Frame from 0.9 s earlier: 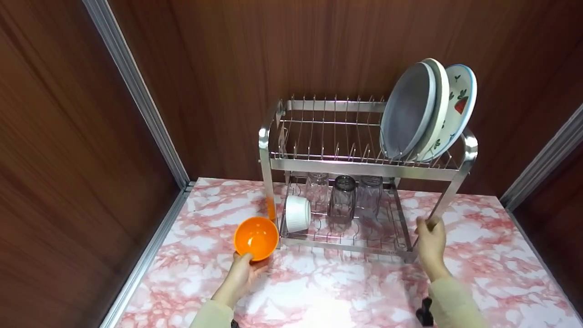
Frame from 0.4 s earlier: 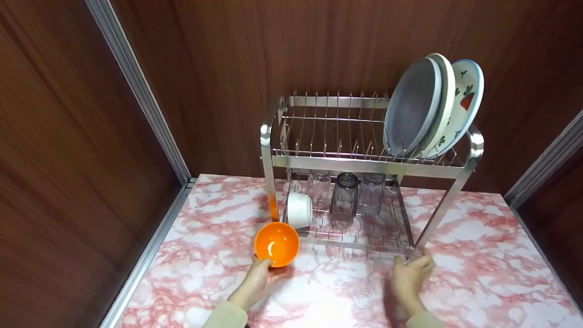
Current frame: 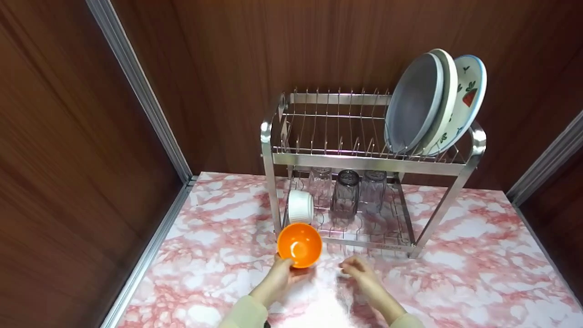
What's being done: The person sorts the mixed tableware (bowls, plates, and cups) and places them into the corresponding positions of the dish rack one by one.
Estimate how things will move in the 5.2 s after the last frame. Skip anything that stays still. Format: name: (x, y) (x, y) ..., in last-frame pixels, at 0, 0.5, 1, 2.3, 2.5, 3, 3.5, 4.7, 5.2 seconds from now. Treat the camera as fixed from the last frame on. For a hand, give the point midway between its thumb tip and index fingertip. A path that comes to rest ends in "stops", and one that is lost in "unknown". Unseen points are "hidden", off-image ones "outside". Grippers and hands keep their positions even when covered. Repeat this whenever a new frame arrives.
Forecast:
orange plastic bowl: (300, 245) (322, 250) (327, 241) (330, 209) (327, 208) (325, 206) (318, 207) stops
left hand: (295, 253) (320, 257) (315, 243) (283, 190) stops
right hand: (349, 260) (340, 258) (349, 253) (336, 219) (331, 217) (326, 214) (319, 217) stops

